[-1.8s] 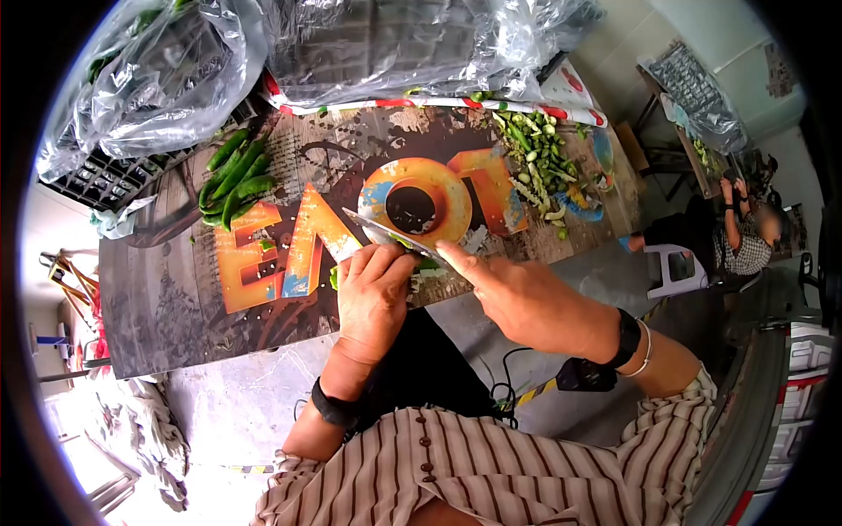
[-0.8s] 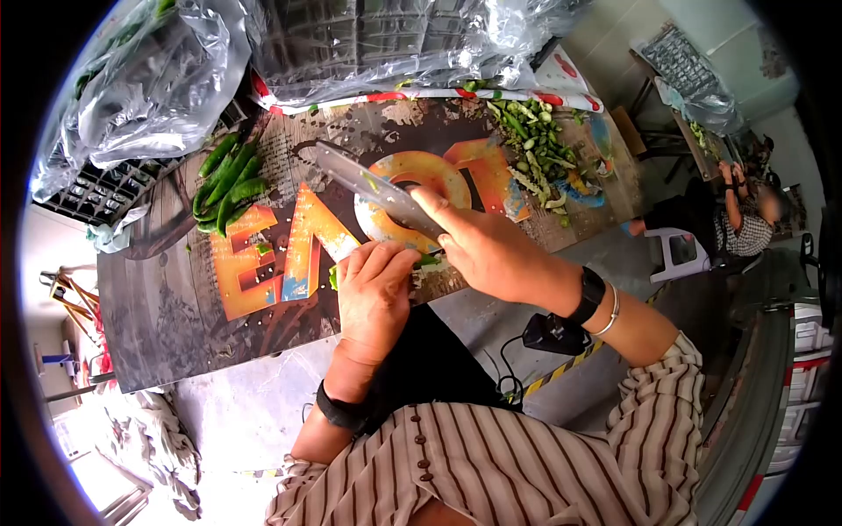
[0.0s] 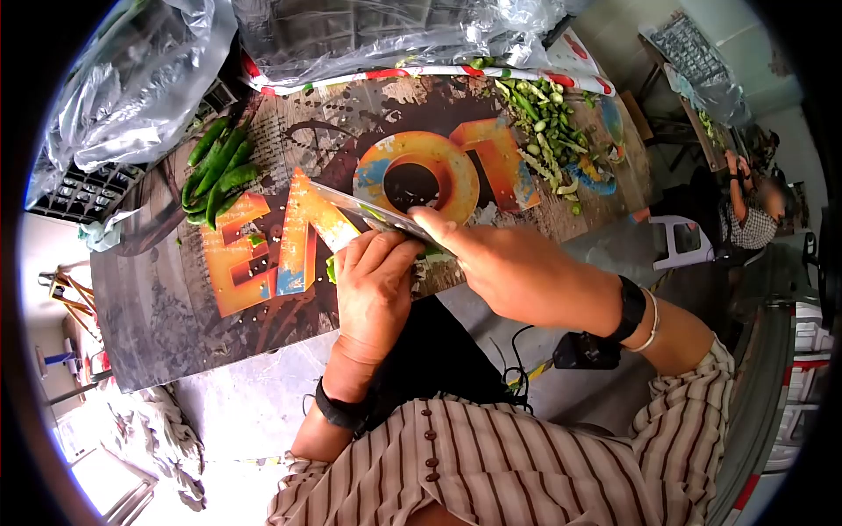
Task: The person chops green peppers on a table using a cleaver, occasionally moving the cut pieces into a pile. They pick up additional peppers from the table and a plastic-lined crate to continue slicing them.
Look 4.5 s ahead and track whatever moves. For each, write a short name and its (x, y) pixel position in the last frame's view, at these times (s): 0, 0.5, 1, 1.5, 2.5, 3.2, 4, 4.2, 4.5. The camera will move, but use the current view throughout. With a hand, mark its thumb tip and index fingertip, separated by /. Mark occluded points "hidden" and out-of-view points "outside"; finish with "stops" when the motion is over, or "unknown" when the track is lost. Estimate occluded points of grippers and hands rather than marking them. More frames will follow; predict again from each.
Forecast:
steel cleaver with red-brown handle: (384, 218) (401, 180) (391, 221) (361, 210) (390, 216) (370, 204) (400, 229) (398, 232) (384, 220)
green pepper: (388, 255) (392, 257) (382, 257) (394, 250) (405, 249) (400, 246) (381, 251) stops
left hand: (404, 258)/(419, 240) (402, 256)/(414, 246) (400, 260)/(415, 247) (391, 265)/(402, 252) (393, 252)/(395, 242) (392, 254)/(394, 248) (396, 262)/(402, 244) stops
right hand: (469, 260)/(424, 200) (472, 228)/(442, 161) (476, 267)/(433, 210) (434, 245)/(389, 184) (467, 261)/(434, 202) (442, 248)/(403, 179) (484, 278)/(446, 213) (481, 281)/(445, 218) (469, 275)/(433, 212)

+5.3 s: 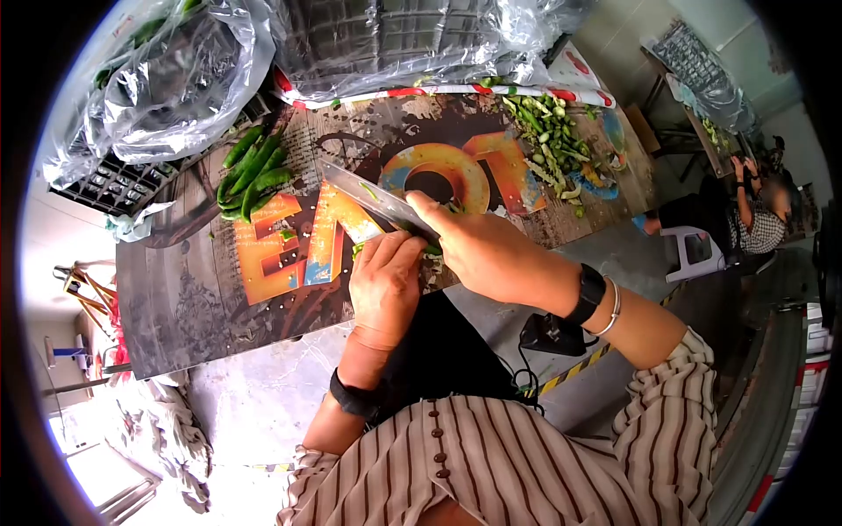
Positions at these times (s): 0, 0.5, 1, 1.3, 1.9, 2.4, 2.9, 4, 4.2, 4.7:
steel cleaver with red-brown handle: (385, 206) (411, 221) (383, 203) (450, 155) (525, 186) (492, 207) (456, 214) (406, 235) (407, 231) (393, 223)
green pepper: (400, 247) (399, 249) (412, 250) (421, 250) (389, 253) (378, 252) (403, 254) (409, 252) (415, 255) (415, 256)
left hand: (415, 250)/(420, 241) (414, 251)/(417, 243) (415, 250)/(417, 243) (415, 249)/(419, 244) (390, 265)/(368, 209) (372, 261)/(355, 218) (400, 266)/(392, 238) (405, 264)/(409, 256) stops
right hand: (447, 246)/(416, 188) (481, 266)/(450, 206) (436, 241)/(405, 185) (487, 196)/(483, 140) (546, 232)/(546, 181) (521, 257)/(516, 204) (492, 273)/(486, 211) (482, 293)/(448, 228) (482, 289)/(447, 226) (461, 272)/(430, 214)

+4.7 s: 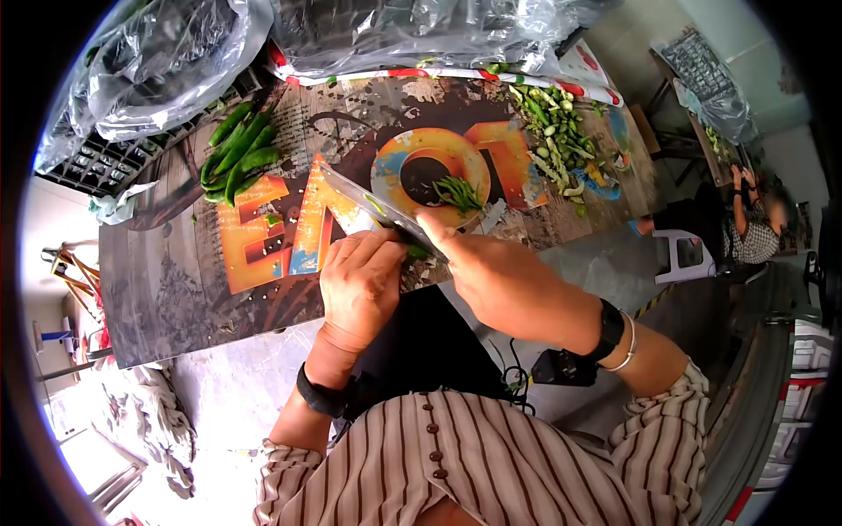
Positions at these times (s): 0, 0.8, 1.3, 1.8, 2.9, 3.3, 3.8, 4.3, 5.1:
steel cleaver with red-brown handle: (388, 213) (386, 211) (364, 205) (395, 219) (417, 201) (434, 176) (375, 229) (348, 215) (371, 230)
green pepper: (409, 249) (408, 250) (403, 247) (401, 244) (398, 250) (382, 241) (388, 247) (390, 245) (372, 243)
left hand: (396, 253)/(401, 246) (394, 250)/(396, 244) (391, 248)/(394, 240) (389, 250)/(391, 244) (389, 252)/(393, 246) (379, 263)/(392, 250) (380, 263)/(390, 247) (379, 260)/(388, 246) (377, 271)/(384, 252)
right hand: (458, 269)/(429, 205) (455, 269)/(427, 204) (429, 253)/(403, 188) (460, 266)/(436, 199) (469, 255)/(451, 189) (490, 234)/(477, 165) (461, 282)/(420, 219) (436, 271)/(395, 211) (454, 284)/(412, 221)

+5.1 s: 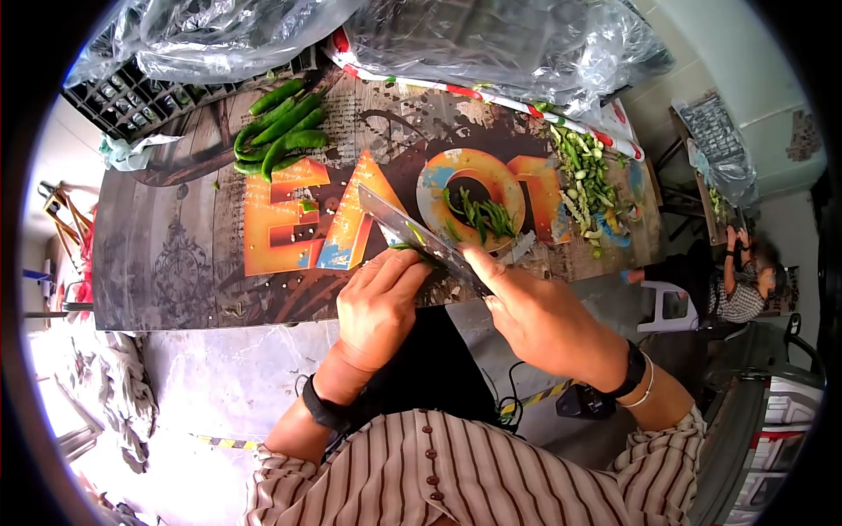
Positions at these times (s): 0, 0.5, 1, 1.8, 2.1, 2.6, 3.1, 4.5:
steel cleaver with red-brown handle: (422, 238) (378, 196) (406, 231) (379, 199) (407, 231) (396, 236) (390, 205) (381, 241)
green pepper: (412, 251) (402, 249) (400, 251) (400, 253) (407, 256) (396, 251) (394, 253) hidden
left hand: (412, 279)/(424, 262) (410, 275)/(424, 263) (402, 279)/(420, 266) (401, 277)/(417, 265) (399, 277)/(415, 265) (398, 277)/(414, 265) (395, 279)/(409, 267) (386, 278)/(403, 271)
right hand: (492, 304)/(468, 237) (440, 248)/(421, 179) (475, 294)/(453, 228) (442, 252)/(417, 189) (477, 285)/(456, 223) (476, 302)/(446, 232) (452, 260)/(434, 198) (460, 299)/(430, 237)

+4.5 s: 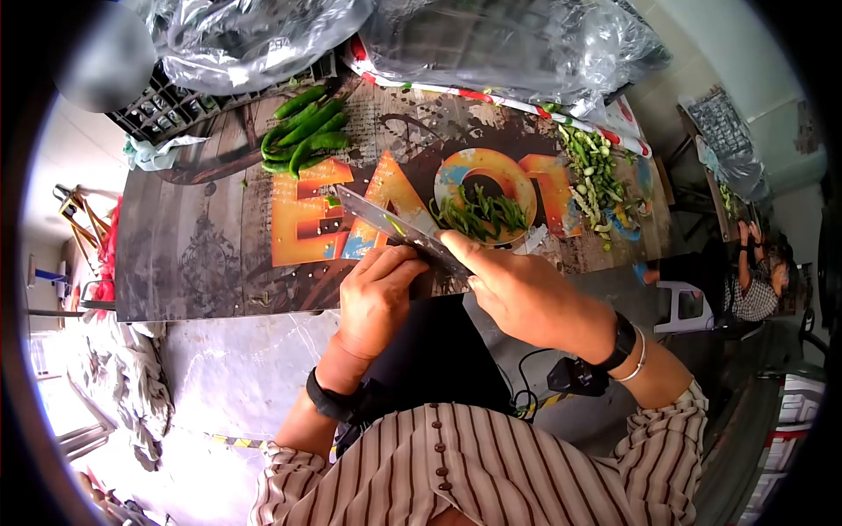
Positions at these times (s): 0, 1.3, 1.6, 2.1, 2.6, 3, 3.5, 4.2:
steel cleaver with red-brown handle: (401, 230) (404, 190) (393, 233) (366, 198) (398, 235) (385, 220) (556, 209) (530, 253)
left hand: (406, 268)/(422, 260) (404, 265)/(420, 261) (403, 270)/(417, 265) (402, 268)/(414, 265) (400, 275)/(414, 270) (400, 270)/(414, 268) (400, 266)/(400, 216) (448, 244)/(444, 193)
right hand: (475, 284)/(447, 226) (460, 237)/(439, 176) (475, 280)/(440, 226) (430, 242)/(403, 187) (468, 287)/(441, 230) (449, 271)/(423, 214) (564, 256)/(572, 202) (541, 289)/(542, 246)

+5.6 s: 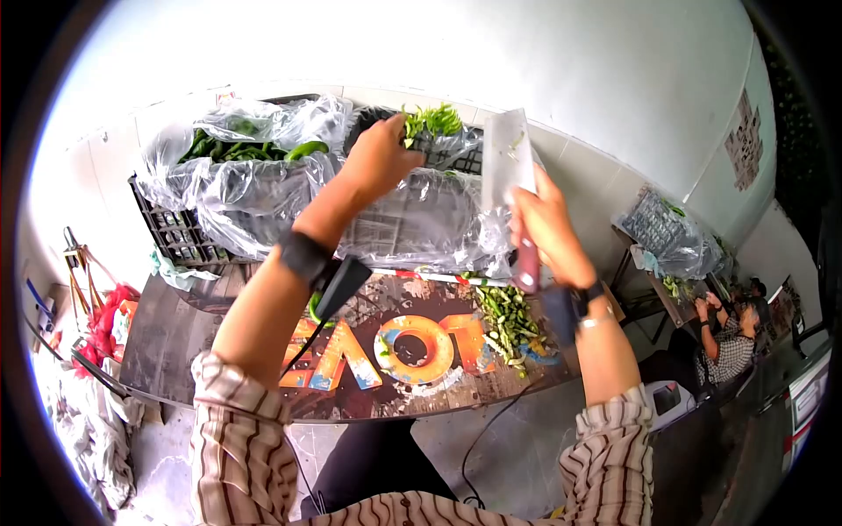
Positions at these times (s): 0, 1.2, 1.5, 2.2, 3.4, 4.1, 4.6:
steel cleaver with red-brown handle: (509, 168) (463, 352) (463, 352) (465, 354) (465, 352) (384, 380) (332, 372)
green pepper: hidden hidden hidden hidden (293, 279) (257, 350) (244, 371)
left hand: (415, 153)/(404, 121) (296, 298)/(298, 280) (301, 291)/(301, 281) (295, 287)/(290, 272) (286, 287)/(291, 277) (248, 360)/(251, 344) (236, 382)/(236, 365)
right hand: (511, 187)/(510, 161) (471, 382)/(477, 357) (471, 381)/(483, 355) (471, 382)/(474, 358) (471, 382)/(477, 356) (409, 415)/(407, 374) (349, 401)/(344, 369)

